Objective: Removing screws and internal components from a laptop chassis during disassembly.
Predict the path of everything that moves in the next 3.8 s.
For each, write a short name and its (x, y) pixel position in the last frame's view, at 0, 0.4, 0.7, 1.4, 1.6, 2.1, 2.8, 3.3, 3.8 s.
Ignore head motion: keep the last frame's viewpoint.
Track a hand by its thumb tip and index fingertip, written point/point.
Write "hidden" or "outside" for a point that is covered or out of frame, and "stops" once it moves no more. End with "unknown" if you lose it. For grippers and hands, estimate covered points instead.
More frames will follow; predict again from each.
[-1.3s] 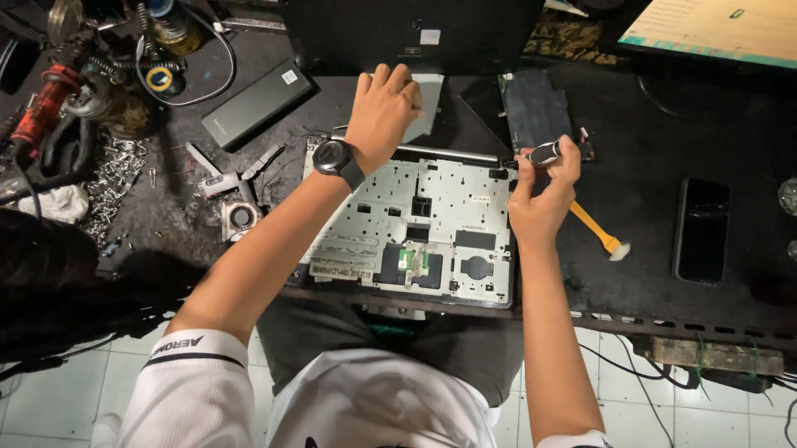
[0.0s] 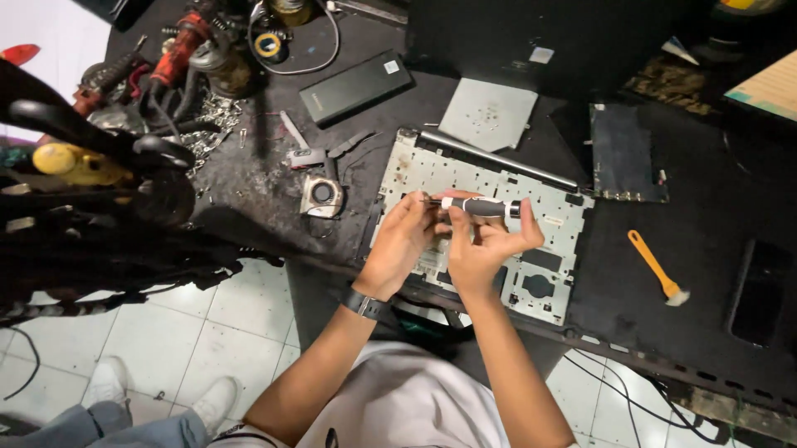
black and white precision screwdriver: (479, 207) (479, 210) (473, 213) (496, 126) (451, 102) (444, 105) (481, 128) (456, 101) (464, 111)
left hand: (418, 196)/(431, 205) (416, 193)/(431, 203) (416, 193)/(431, 202) (441, 227)/(440, 197) (441, 233)/(437, 192) (441, 229)/(438, 191) (426, 219)/(410, 150) (427, 208)/(396, 143) (414, 170)/(401, 126)
right hand: (456, 207)/(528, 200) (452, 207)/(525, 205) (445, 208)/(520, 209) (475, 128)/(551, 110) (435, 111)/(483, 75) (428, 113)/(471, 79) (470, 130)/(511, 102) (446, 102)/(491, 73) (460, 112)/(503, 83)

